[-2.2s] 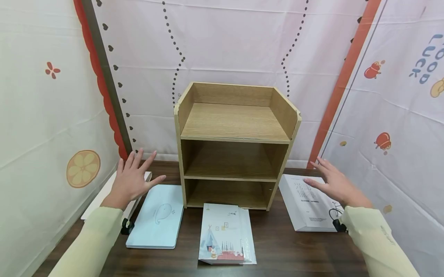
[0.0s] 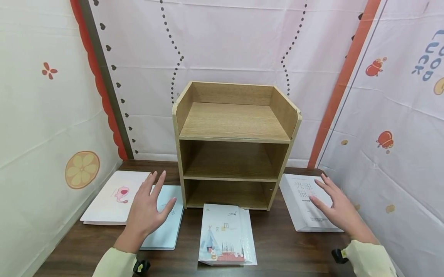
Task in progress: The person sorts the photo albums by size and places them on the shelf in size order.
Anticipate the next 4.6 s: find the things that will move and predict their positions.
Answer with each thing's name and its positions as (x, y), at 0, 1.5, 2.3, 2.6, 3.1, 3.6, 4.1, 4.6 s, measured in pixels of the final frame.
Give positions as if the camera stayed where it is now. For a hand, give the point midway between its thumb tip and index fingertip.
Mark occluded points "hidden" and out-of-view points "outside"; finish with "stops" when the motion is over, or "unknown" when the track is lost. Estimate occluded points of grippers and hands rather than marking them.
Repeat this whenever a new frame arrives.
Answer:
left hand: (166, 187) (214, 214) (241, 224) (244, 222) (253, 218) (262, 214) (271, 212) (280, 214)
right hand: (311, 189) (318, 200) (326, 206) (329, 207) (330, 205) (333, 205) (337, 204) (341, 204)

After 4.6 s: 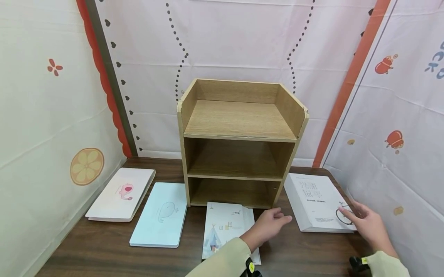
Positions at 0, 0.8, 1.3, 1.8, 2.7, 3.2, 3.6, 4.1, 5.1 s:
left hand: (285, 214) (290, 216) (293, 217) (298, 218) (298, 216) (295, 216) (293, 216) (297, 215) (298, 212)

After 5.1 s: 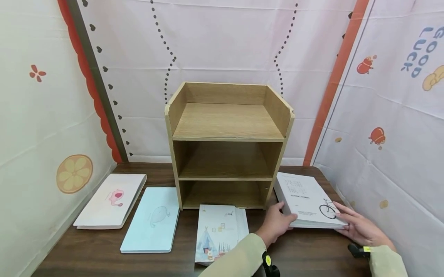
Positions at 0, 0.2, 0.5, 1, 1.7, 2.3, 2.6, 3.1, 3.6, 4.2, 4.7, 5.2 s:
thick white photo album with bicycle cover: (307, 198) (306, 198) (307, 197) (307, 198) (308, 196) (309, 193) (309, 192) (311, 189) (311, 186) (313, 182) (315, 178) (317, 173)
left hand: (289, 210) (290, 207) (290, 206) (289, 206) (290, 205) (292, 203) (292, 201) (292, 198) (293, 195) (292, 191) (295, 188) (297, 183)
right hand: (336, 209) (336, 211) (337, 212) (337, 212) (338, 211) (341, 208) (342, 207) (343, 204) (344, 201) (345, 196) (349, 192) (352, 188)

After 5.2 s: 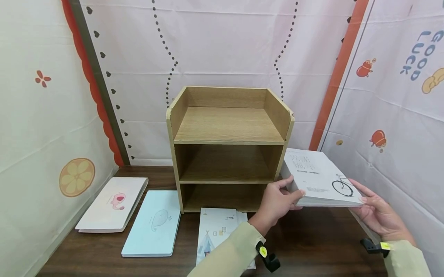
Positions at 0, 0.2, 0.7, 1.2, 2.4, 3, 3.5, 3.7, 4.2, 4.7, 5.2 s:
thick white photo album with bicycle cover: (318, 175) (318, 174) (320, 170) (321, 167) (326, 156) (327, 150) (329, 147) (330, 145) (332, 139) (332, 132) (334, 126)
left hand: (298, 185) (298, 183) (300, 180) (301, 176) (306, 163) (307, 157) (310, 155) (310, 153) (311, 146) (311, 139) (313, 132)
right hand: (353, 191) (354, 189) (357, 184) (358, 180) (366, 167) (368, 161) (371, 159) (373, 157) (376, 148) (376, 141) (381, 133)

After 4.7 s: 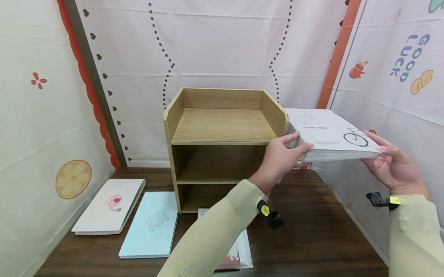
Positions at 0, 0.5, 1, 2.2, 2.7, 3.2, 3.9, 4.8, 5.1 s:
thick white photo album with bicycle cover: (325, 132) (327, 126) (329, 120) (334, 103) (332, 100) (324, 100) (313, 100) (296, 101) (289, 101)
left hand: (305, 138) (307, 132) (309, 125) (312, 105) (310, 102) (300, 102) (288, 101) (267, 105) (259, 106)
right hand: (368, 140) (372, 133) (374, 126) (380, 107) unknown

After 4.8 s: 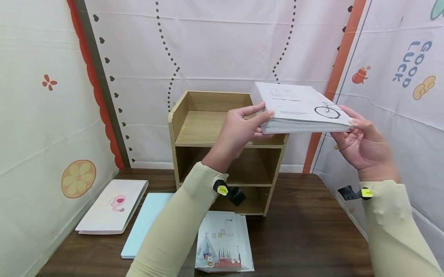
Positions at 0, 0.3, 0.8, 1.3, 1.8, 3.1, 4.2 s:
thick white photo album with bicycle cover: (298, 105) (292, 105) (282, 105) (274, 104) (264, 105) (245, 110) (236, 124)
left hand: (269, 108) (262, 109) (253, 109) (242, 109) (231, 109) (210, 116) (198, 131)
right hand: (340, 110) (334, 110) (324, 110) (316, 109) (305, 110) (285, 115) (273, 131)

